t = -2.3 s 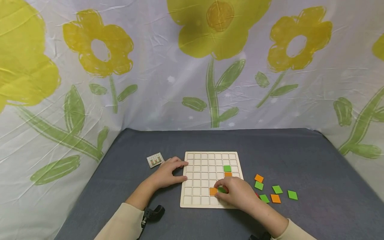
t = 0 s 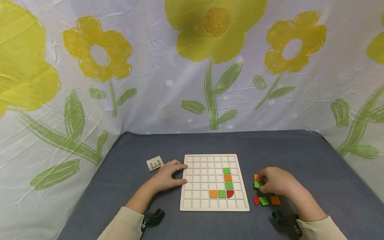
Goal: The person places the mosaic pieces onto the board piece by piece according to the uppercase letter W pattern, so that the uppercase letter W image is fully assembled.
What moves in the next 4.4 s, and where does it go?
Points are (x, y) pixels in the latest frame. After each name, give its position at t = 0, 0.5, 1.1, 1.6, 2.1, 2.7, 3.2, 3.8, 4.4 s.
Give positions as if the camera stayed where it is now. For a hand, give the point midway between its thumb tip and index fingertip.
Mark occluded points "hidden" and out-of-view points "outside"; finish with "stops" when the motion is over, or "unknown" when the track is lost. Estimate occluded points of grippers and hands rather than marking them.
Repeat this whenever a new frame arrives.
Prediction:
green square tile: (257, 185) (250, 183) (226, 179) (213, 183) stops
right hand: (253, 186) (245, 184) (223, 179) (208, 184) (208, 184) (210, 183) (219, 174) (242, 173) (254, 179)

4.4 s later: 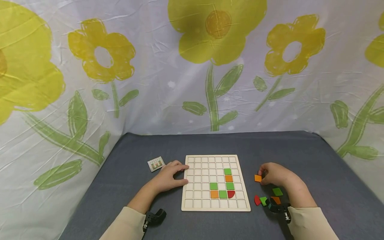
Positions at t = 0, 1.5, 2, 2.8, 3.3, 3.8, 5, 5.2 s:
orange square tile: (258, 178) (236, 165) (222, 167) (214, 178) stops
right hand: (255, 179) (232, 165) (219, 168) (211, 177) (210, 177) (215, 171) (269, 188) (272, 187)

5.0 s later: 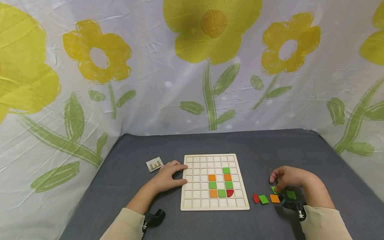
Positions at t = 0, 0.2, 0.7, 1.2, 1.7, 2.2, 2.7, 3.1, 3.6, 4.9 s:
green square tile: (275, 190) (275, 188) (270, 181) (263, 170) (245, 166) (226, 174) (207, 185) (203, 193) stops
right hand: (267, 186) (270, 186) (267, 181) (259, 172) (243, 168) (225, 175) (208, 184) (203, 192) (202, 192) (255, 190)

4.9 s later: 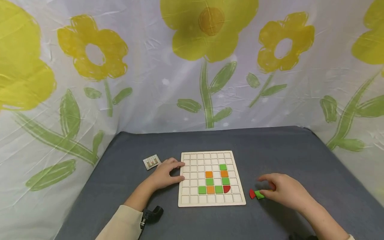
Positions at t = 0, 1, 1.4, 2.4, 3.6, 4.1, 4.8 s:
red quarter-circle tile: (252, 194) (249, 192) (238, 180) (199, 185) (193, 189) stops
right hand: (251, 186) (245, 192) (235, 182) (196, 186) (190, 191) stops

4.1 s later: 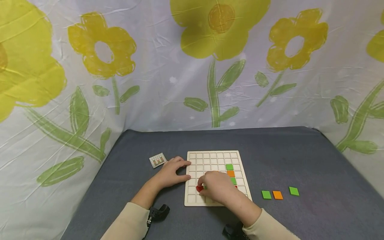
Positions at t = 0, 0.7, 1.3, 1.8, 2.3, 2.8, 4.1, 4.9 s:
green square tile: (266, 195) (266, 195) (266, 195) (266, 195) (266, 195) (266, 195) (248, 179) (221, 167)
right hand: (196, 190) (195, 189) (197, 189) (203, 184) (230, 180) (254, 187) (243, 179) (218, 167)

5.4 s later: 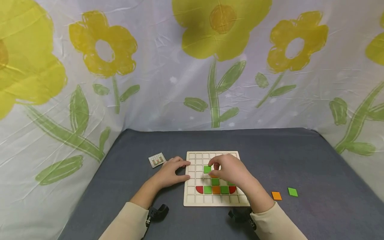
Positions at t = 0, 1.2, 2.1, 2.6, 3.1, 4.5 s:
green square tile: (207, 169) (199, 182) stops
orange square tile: (277, 196) (277, 196) (277, 196) (277, 196) (277, 195) (236, 174)
right hand: (204, 170) (196, 180) (227, 164) (252, 180) (272, 196) (235, 175)

